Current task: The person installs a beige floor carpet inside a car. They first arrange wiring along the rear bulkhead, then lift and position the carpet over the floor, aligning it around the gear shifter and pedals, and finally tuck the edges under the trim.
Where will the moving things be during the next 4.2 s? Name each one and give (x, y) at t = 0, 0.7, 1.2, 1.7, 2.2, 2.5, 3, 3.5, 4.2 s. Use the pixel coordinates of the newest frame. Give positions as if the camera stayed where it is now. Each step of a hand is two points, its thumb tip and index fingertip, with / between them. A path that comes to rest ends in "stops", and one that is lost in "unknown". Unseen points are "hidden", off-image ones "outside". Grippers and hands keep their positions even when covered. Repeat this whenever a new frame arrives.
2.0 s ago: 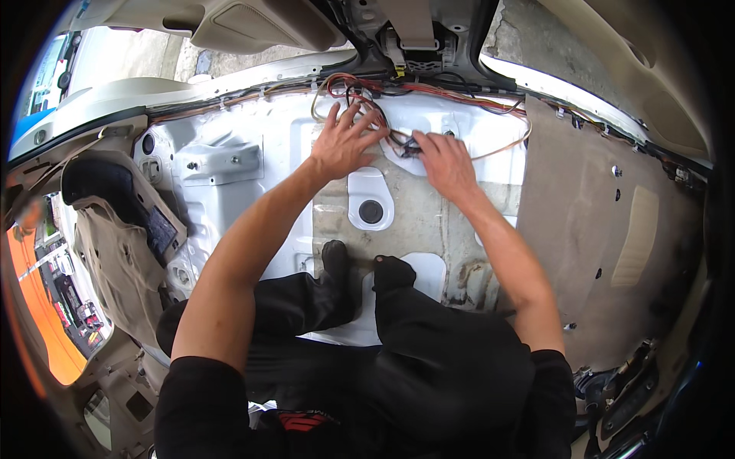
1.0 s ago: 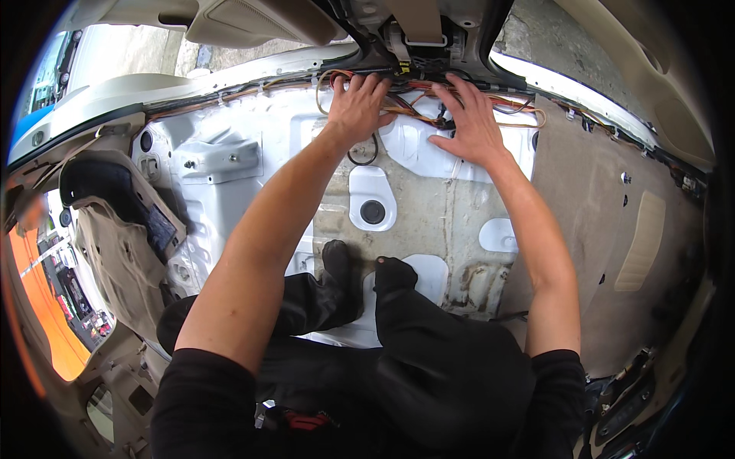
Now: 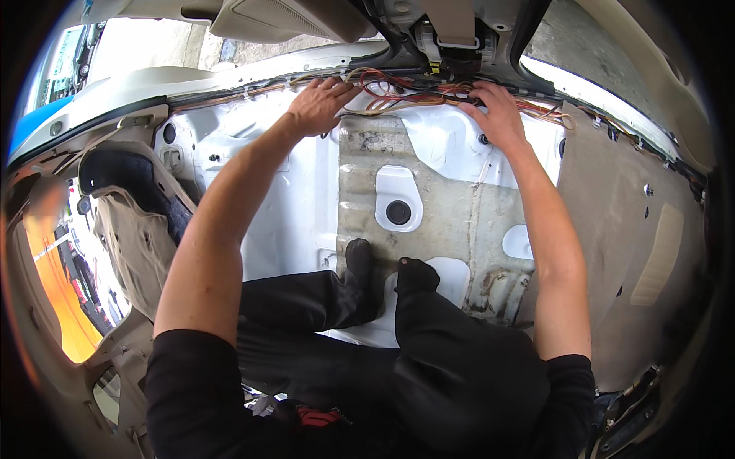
bundle of red, orange and black wires: (416, 92) (421, 94) (408, 88) (415, 88) (410, 94) (412, 92) (420, 90) (429, 76) (446, 75)
left hand: (337, 119)/(359, 87) (382, 126)/(374, 85) (359, 84)/(346, 64) (342, 99)/(351, 68) (337, 99)/(326, 90) (336, 112)/(333, 105) (389, 133)/(390, 97) (535, 176)/(545, 151) (211, 119)/(209, 126)
right hand: (463, 106)/(471, 92) (461, 98)/(458, 83) (455, 95)/(462, 78) (457, 97)/(469, 78) (462, 99)/(474, 81) (462, 100)/(474, 80) (459, 107)/(469, 80) (486, 112)/(513, 87) (565, 122)/(569, 120)

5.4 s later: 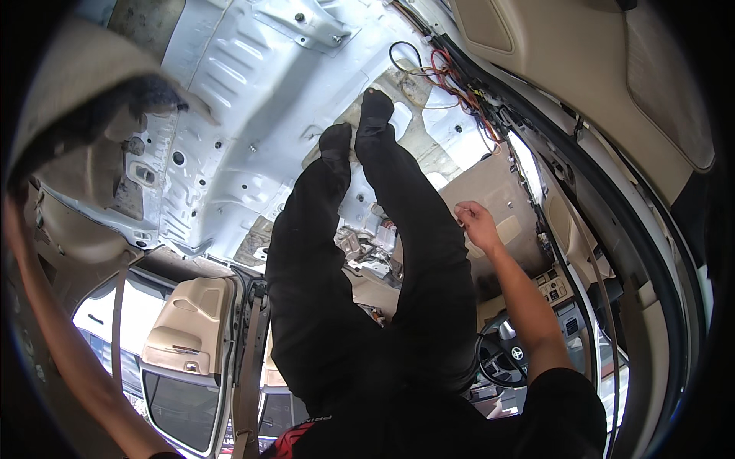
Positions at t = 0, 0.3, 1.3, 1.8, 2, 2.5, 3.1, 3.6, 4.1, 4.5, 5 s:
large beige floor carpet: (91, 169) (96, 185) (108, 157) (126, 112) (101, 107) (96, 243) (149, 221) (211, 172) (192, 181) (151, 182) (165, 163)
right hand: (454, 209)/(454, 211) (456, 186)/(455, 187) (195, 205)/(208, 179) (154, 170)/(173, 157) (159, 140)/(167, 125) unknown

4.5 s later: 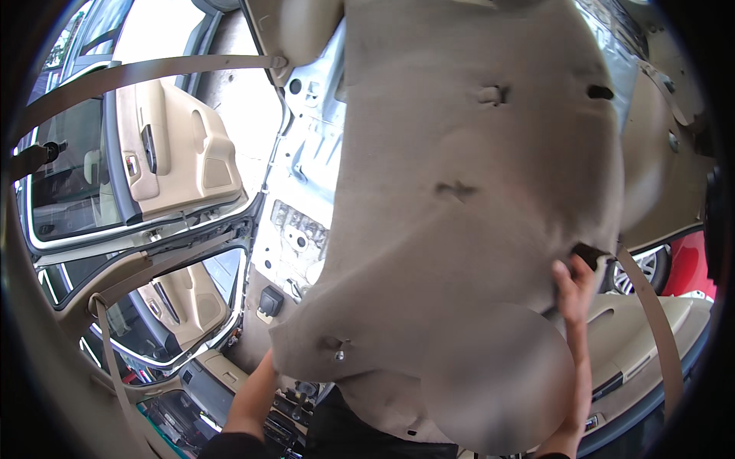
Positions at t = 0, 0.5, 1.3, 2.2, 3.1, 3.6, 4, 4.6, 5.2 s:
large beige floor carpet: (459, 207) (468, 215) (519, 191) (596, 212) (524, 200) (500, 111) (477, 77) (477, 161) (507, 242)
left hand: (306, 316)/(321, 331) (333, 280)/(344, 276) (533, 306)/(538, 293) (487, 254)/(493, 264) (448, 192)/(442, 165) unknown
right hand: (559, 260)/(567, 278) (604, 250)/(614, 268) (580, 237)/(589, 219) unknown

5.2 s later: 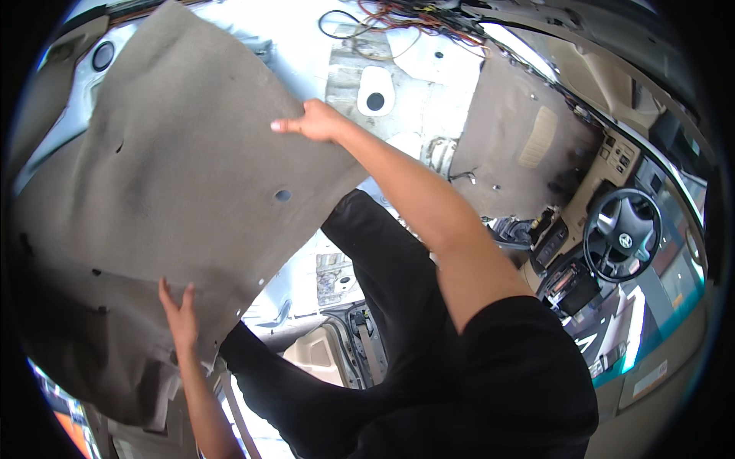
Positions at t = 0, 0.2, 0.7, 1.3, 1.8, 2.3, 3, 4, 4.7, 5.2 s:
large beige floor carpet: (172, 207) (88, 280) (145, 370) (165, 359) (183, 325) (217, 282) (180, 306) (160, 361) (128, 336) (135, 321)
left hand: (183, 280)/(159, 271) (170, 266)/(134, 248) (210, 439)/(209, 431) outside (363, 439)/(354, 437) (366, 435)/(360, 430) (297, 375)/(289, 359) (147, 387)/(153, 352) (227, 352)/(230, 330) (95, 320)/(99, 307)
right hand: (274, 131)/(305, 113) (271, 291)/(278, 279) (295, 438)/(286, 430) (206, 296)/(224, 303) (232, 281)/(234, 294) (280, 270)/(279, 278) (164, 99)/(176, 84) (233, 368)/(170, 298) unknown

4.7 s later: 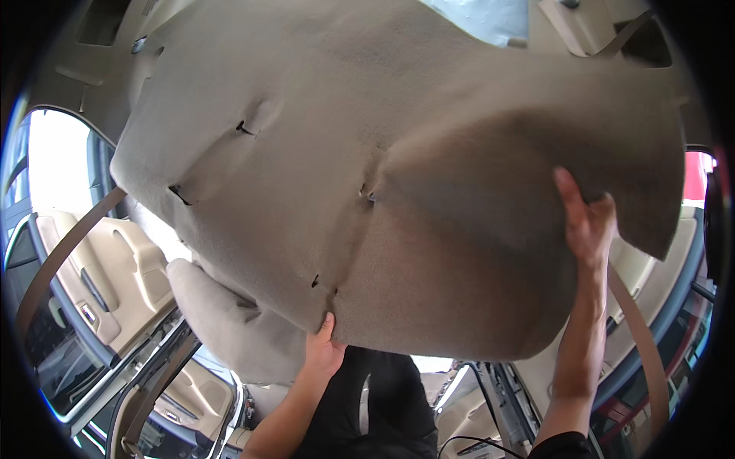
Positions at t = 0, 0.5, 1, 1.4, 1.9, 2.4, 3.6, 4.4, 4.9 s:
large beige floor carpet: (379, 195) (338, 152) (314, 132) (335, 119) (310, 10) (302, 9) (312, 24) (310, 42) (324, 185)
left hand: (330, 313)/(326, 296) (407, 131)/(398, 129) (444, 47)/(449, 55) (340, 196)/(330, 198) (361, 81)/(330, 77) (370, 162)/(338, 161) (364, 206)/(328, 215) outside (324, 315)/(328, 316)

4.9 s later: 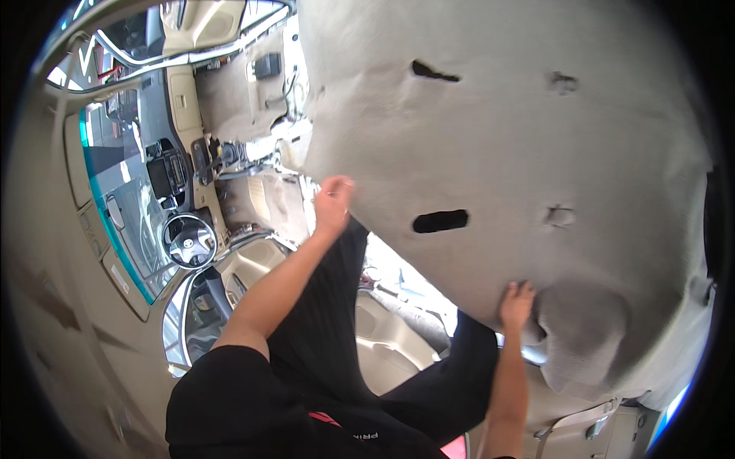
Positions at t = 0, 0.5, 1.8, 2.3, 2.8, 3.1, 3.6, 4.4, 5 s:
large beige floor carpet: (505, 161) (382, 149) hidden (350, 218) (310, 39) (365, 17) (313, 183) (304, 238) (291, 200)
left hand: (354, 180)/(354, 178) (299, 157)/(294, 153) unknown
right hand: (513, 282)/(530, 282) (458, 250)/(489, 240) (354, 164)/(389, 167) (398, 106)/(428, 105) (372, 149)/(382, 114) (401, 174)/(410, 133) (292, 270)/(308, 265) (303, 364)/(307, 365) (307, 365)/(315, 373)

